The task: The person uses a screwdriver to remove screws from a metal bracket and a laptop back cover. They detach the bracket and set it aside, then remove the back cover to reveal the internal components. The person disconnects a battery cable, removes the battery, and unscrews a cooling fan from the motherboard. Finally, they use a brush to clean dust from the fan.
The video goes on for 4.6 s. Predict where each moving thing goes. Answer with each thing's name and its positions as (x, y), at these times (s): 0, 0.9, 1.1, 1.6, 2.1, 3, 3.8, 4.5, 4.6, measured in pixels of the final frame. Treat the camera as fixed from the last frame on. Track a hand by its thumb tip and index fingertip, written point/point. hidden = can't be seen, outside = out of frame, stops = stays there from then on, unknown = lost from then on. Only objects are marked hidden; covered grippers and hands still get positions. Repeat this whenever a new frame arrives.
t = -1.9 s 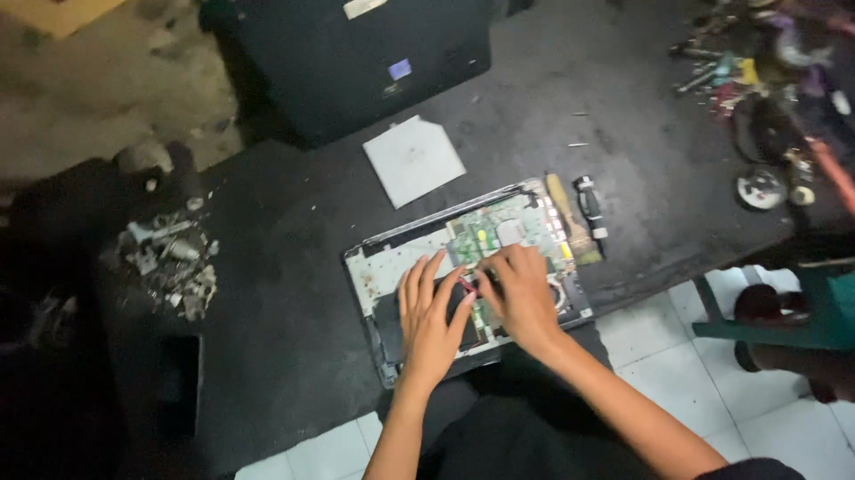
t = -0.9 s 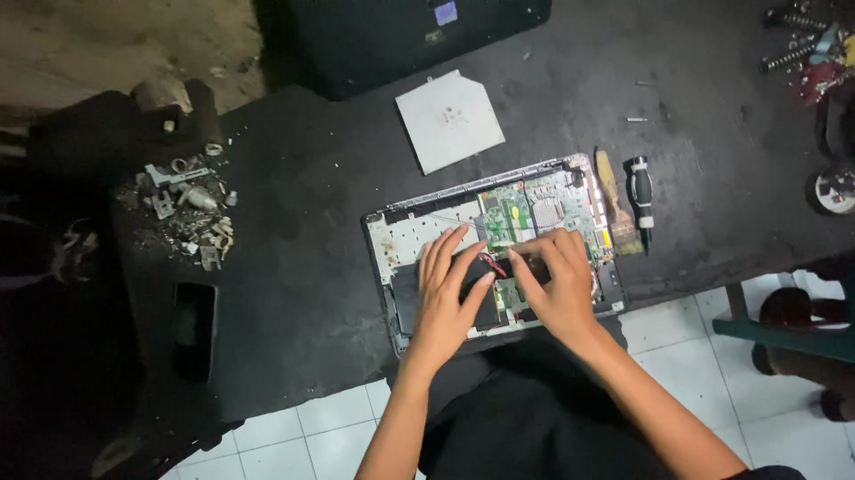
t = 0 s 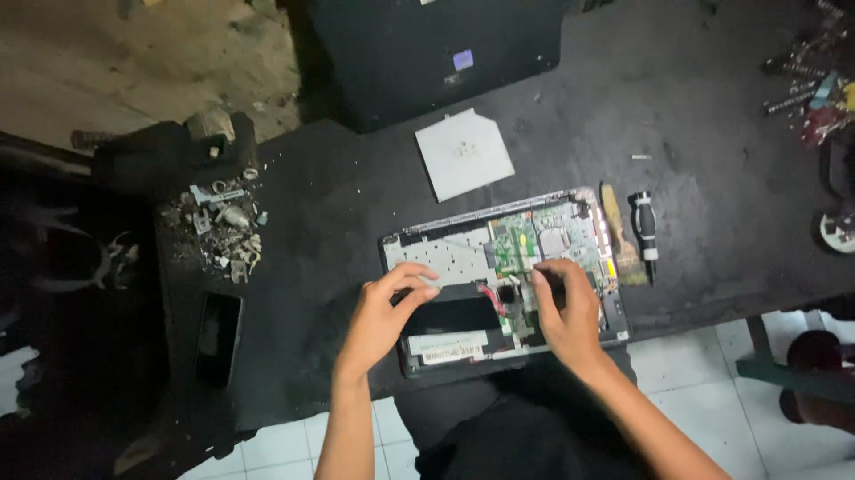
black laptop battery with red wires: (448, 311) (447, 84) stops
left hand: (436, 287)/(437, 276) (435, 63)/(441, 60) (441, 59)/(448, 60) (444, 58)/(448, 49) (434, 65)/(439, 46) (463, 310)/(455, 273) (457, 303)/(456, 278) stops
right hand: (537, 273)/(538, 269) (528, 282)/(525, 274) (527, 282)/(524, 275) (526, 284)/(522, 279) (525, 286)/(522, 280) (642, 230)/(658, 206) (609, 232)/(631, 227) (637, 222)/(667, 221) (620, 240)/(641, 232)

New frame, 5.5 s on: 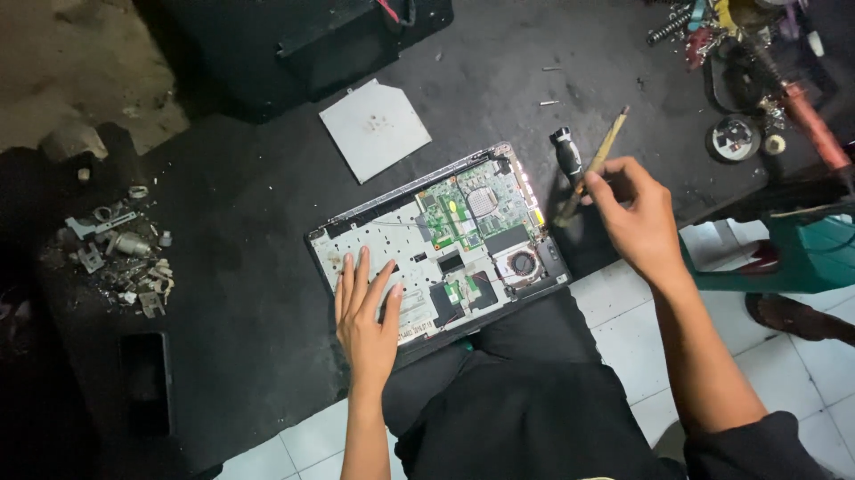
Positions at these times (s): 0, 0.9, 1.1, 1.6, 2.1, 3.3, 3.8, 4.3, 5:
black and white screwdriver: (569, 160) (577, 150) (586, 155) (610, 238) (598, 263) (590, 281) stops
wooden-handled paintbrush: (592, 169) (548, 173) stops
right hand: (588, 176)/(589, 177) (567, 169)/(588, 155) (574, 175)/(586, 146) (580, 251)/(625, 195) (564, 272)/(603, 234) (543, 285)/(588, 265) (557, 279)/(605, 265) stops

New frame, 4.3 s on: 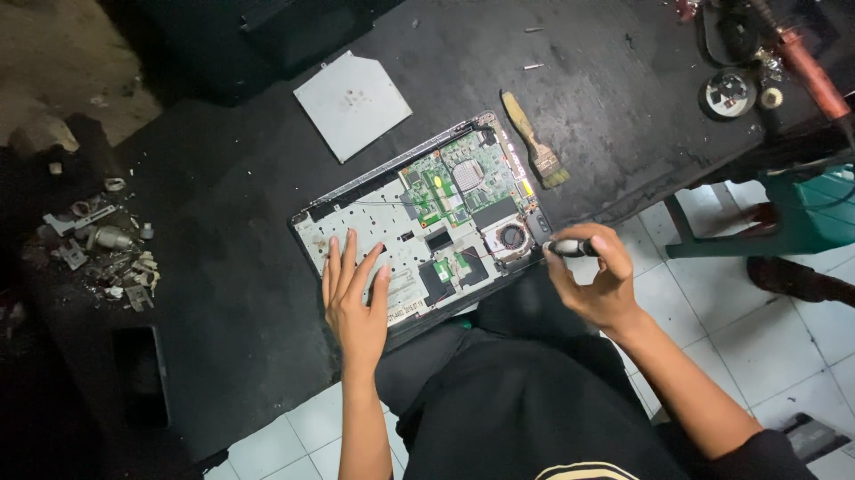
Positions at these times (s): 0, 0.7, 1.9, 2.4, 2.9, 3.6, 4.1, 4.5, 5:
black and white screwdriver: (569, 248) (565, 247) (581, 230) (589, 225) (553, 251) (524, 269) (516, 266) (510, 267) (520, 267)
left hand: (386, 267)/(382, 244) (387, 266)/(383, 243) (491, 269)/(494, 267) (361, 129)/(361, 130) (358, 120)/(353, 120) (342, 146)/(341, 147) (430, 277)/(433, 273) (420, 274)/(422, 269) (419, 273)/(421, 270)
right hand: (547, 249)/(592, 234) (542, 249)/(590, 232) (539, 250)/(625, 191) (551, 246)/(623, 196) (530, 265)/(588, 227) (510, 277)/(538, 259) (505, 271)/(523, 255) (504, 275)/(520, 254) (501, 275)/(535, 257)

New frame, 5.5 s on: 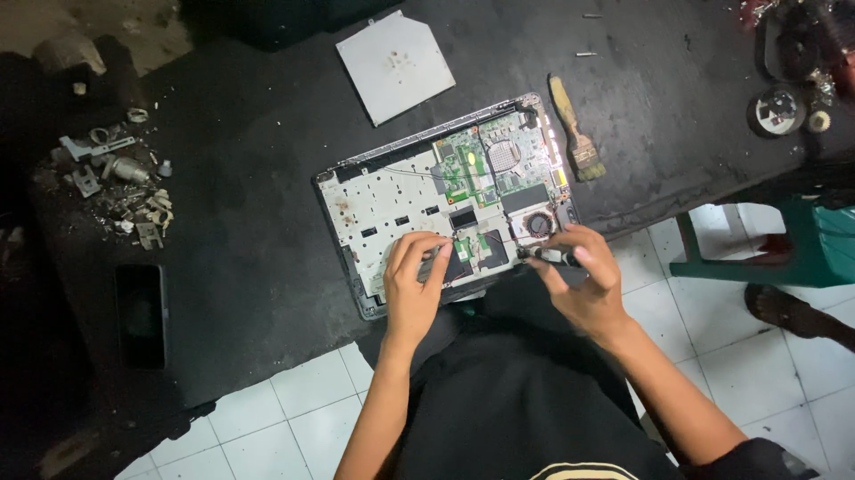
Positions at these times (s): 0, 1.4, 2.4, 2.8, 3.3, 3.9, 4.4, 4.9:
black and white screwdriver: (556, 256) (642, 219) (783, 201) (747, 186) (633, 177) (646, 175) stops
left hand: (446, 245)/(449, 242) (501, 266)/(507, 251) (383, 83)/(384, 78) (417, 106)/(418, 112) (566, 212)/(555, 189) stops
right hand: (533, 259)/(578, 248) (583, 252)/(684, 205) (650, 239)/(734, 212) (652, 203)/(683, 169) (572, 213)/(567, 186) stops

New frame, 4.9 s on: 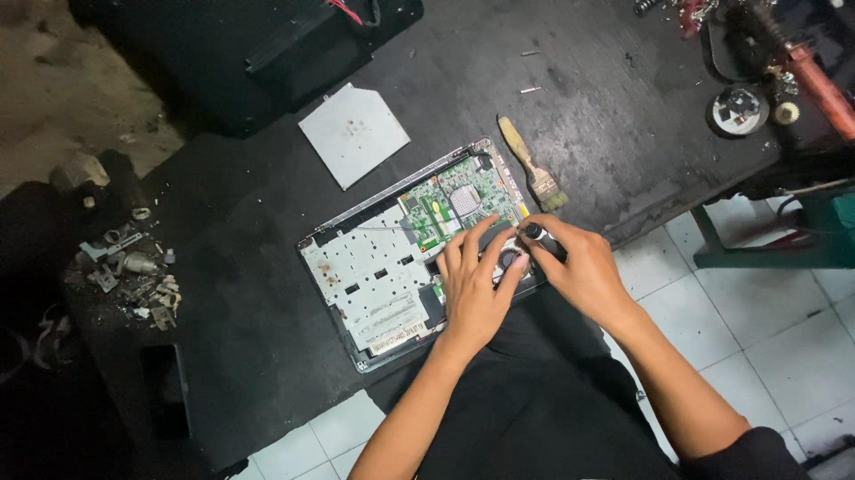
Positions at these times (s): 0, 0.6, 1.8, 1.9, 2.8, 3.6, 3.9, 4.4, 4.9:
black and white screwdriver: (545, 241) (543, 240) (594, 239) (607, 216) (529, 164) stops
wooden-handled paintbrush: (532, 165) (532, 165) (532, 165) (532, 165) (512, 142) (589, 232) (553, 258) (529, 282) (533, 286)
silver laptop cooling fan: (509, 260) (509, 260) (469, 262) (455, 265) (454, 284) (479, 267) (481, 265) (479, 257) (470, 258)
left hand: (525, 257)/(513, 233) (530, 259)/(515, 235) (457, 263)/(465, 247) (445, 267)/(453, 251) (462, 294)/(448, 263) (448, 280)/(464, 242) (451, 278)/(470, 243) (442, 273)/(457, 235) (437, 275)/(446, 244)
right hand: (533, 247)/(523, 223) (533, 249)/(525, 221) (548, 238)/(566, 216) (571, 217)/(584, 198) (521, 151)/(547, 155) (574, 230)/(590, 216) (536, 260)/(537, 272) (517, 279)/(515, 295) (525, 282)/(525, 285)

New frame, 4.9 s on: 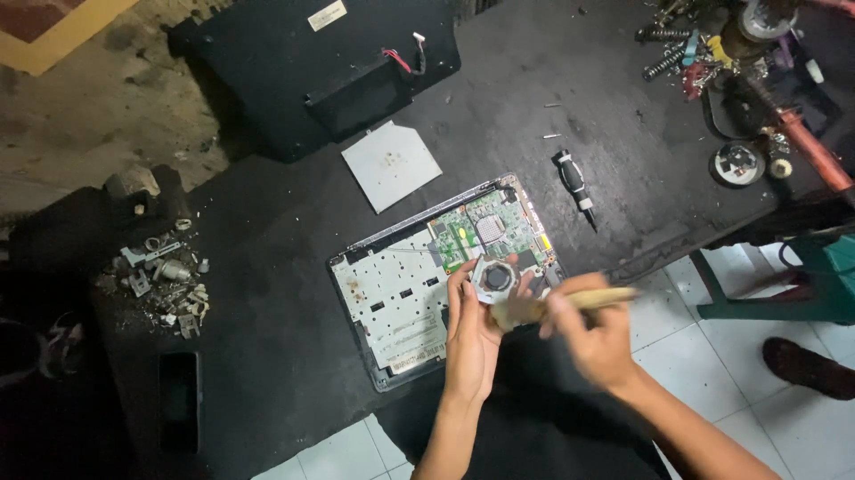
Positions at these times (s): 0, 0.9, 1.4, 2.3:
wooden-handled paintbrush: (558, 305) (577, 275) (565, 278) (536, 303)
left hand: (470, 287)/(478, 261) (465, 290)/(470, 267) (461, 293)/(467, 273) (453, 296)/(464, 272)
right hand: (554, 298)/(552, 301) (578, 276)/(578, 266) (559, 271)/(560, 274) (530, 291)/(532, 329)

